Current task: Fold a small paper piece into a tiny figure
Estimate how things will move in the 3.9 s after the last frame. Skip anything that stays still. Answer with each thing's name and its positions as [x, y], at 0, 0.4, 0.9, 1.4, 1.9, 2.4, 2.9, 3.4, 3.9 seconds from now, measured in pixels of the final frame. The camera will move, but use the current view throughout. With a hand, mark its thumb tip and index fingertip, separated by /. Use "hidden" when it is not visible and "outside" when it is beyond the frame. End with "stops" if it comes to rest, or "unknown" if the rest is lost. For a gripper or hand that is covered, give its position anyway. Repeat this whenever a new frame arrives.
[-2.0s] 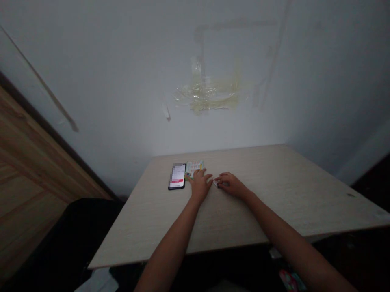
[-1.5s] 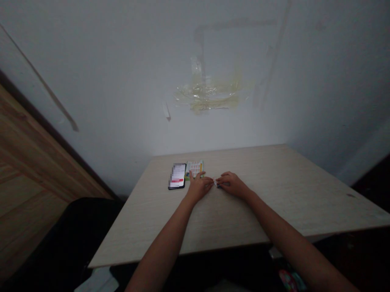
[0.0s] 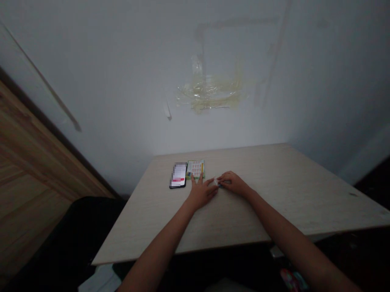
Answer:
left hand: [217, 192]/[219, 189] [215, 188]/[218, 184] [215, 189]/[218, 184] [213, 184]/[217, 180] [214, 185]/[215, 179] [215, 187]/[218, 181] [214, 186]/[217, 181] [212, 184]/[216, 180] [213, 185]/[215, 178]

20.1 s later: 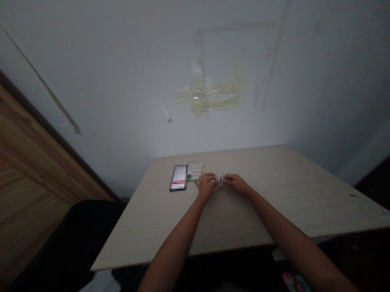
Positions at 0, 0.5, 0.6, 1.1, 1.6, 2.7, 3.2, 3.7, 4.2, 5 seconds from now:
small folded paper figure: [220, 179] [220, 178] [219, 178] [221, 177] [221, 179] [235, 169] [241, 168] stops
left hand: [217, 181]/[218, 181] [216, 179]/[216, 178] [216, 178]/[216, 177] [219, 181]/[219, 181] [218, 182]/[218, 181] [216, 184]/[217, 182] [212, 183]/[211, 178] [211, 182]/[209, 177] [209, 180]/[206, 174] [206, 179]/[203, 176]
right hand: [222, 181]/[223, 184] [223, 179]/[222, 181] [223, 178]/[222, 180] [224, 176]/[222, 170] [225, 179]/[223, 174] [241, 172]/[241, 173] [245, 172]/[245, 173] [245, 172]/[245, 170] [229, 178]/[226, 171] [224, 183]/[220, 177]

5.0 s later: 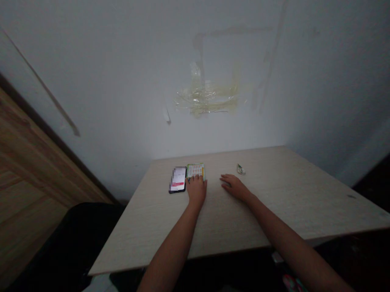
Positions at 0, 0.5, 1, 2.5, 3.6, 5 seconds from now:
printed square paper sheet: [196, 172] [200, 172] [211, 179] [216, 180] stops
left hand: [205, 181]/[203, 178] [208, 178]/[207, 177] [219, 184]/[217, 184] [217, 190]/[216, 184] [213, 182]/[215, 182] [217, 186]/[218, 183]

